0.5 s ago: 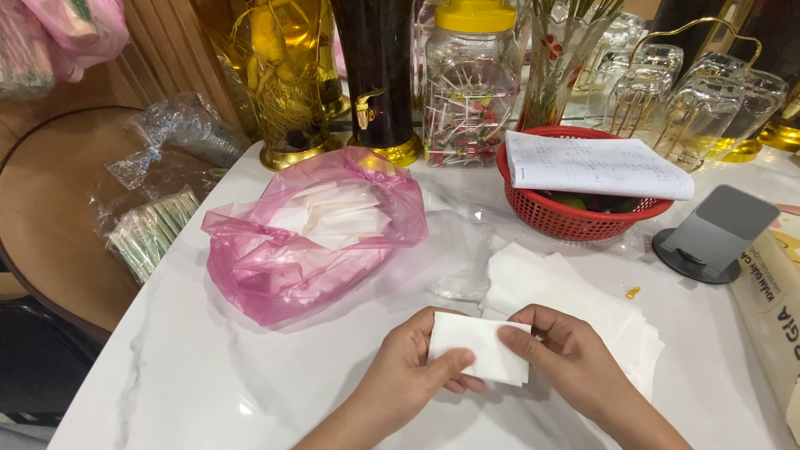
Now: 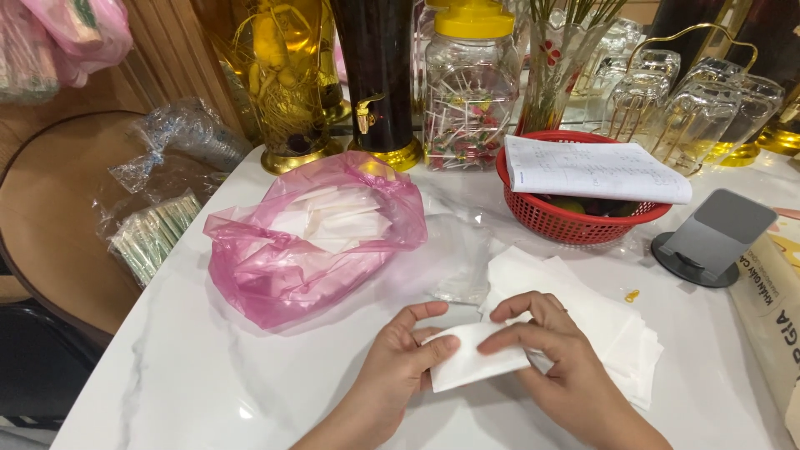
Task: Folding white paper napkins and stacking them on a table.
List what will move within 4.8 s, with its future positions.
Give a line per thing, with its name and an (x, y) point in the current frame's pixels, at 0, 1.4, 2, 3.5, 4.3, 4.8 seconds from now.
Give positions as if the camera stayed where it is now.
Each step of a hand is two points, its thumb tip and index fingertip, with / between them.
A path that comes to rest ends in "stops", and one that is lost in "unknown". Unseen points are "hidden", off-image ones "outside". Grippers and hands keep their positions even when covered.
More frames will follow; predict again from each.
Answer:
folded white paper napkin: (478, 355) (496, 369) (462, 394) (526, 334) (534, 330) (521, 346)
small clear plastic sleeve: hidden (454, 335) (450, 351) (454, 377) (451, 383) (442, 400)
left hand: (456, 339)/(447, 311) (435, 318)/(441, 326) (450, 317)/(476, 312) (474, 365)/(480, 356) (478, 370)/(486, 356) (473, 356)/(481, 347)
right hand: (506, 357)/(480, 353) (500, 365)/(476, 355) (469, 377)/(446, 376) (509, 340)/(515, 331) (516, 329)/(531, 334) (500, 343)/(502, 359)

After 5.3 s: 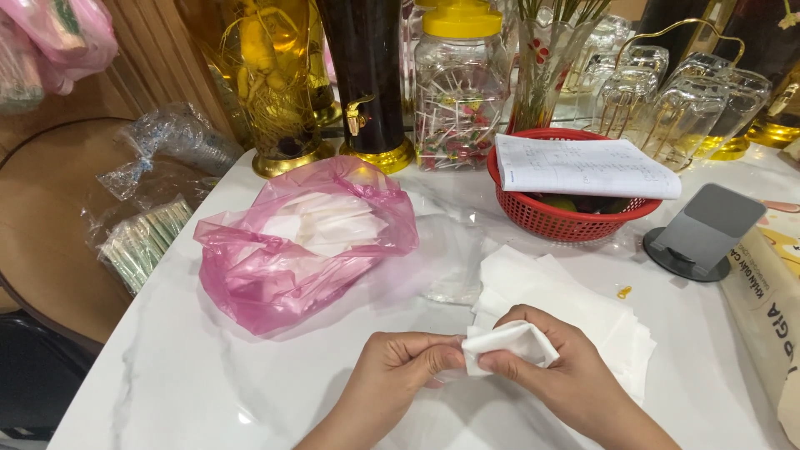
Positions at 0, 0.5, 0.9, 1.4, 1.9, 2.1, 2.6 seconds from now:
folded white paper napkin: (506, 346) (504, 359) (496, 368) (490, 380) (474, 414) (478, 404) (444, 448)
small clear plastic sleeve: (445, 390) (447, 387) (456, 401) (465, 410) (458, 434) (448, 429) (452, 449)
left hand: (462, 352)/(472, 348) (462, 356)/(473, 355) (478, 369)/(480, 379) (476, 396)/(479, 370) (485, 412)/(483, 418) (476, 401)/(477, 403) (483, 432)/(483, 428)
right hand: (482, 354)/(496, 357) (484, 351)/(477, 347) (481, 355)/(478, 355) (496, 355)/(490, 369) (477, 388)/(471, 409) (494, 365)/(482, 384) (461, 439)/outside

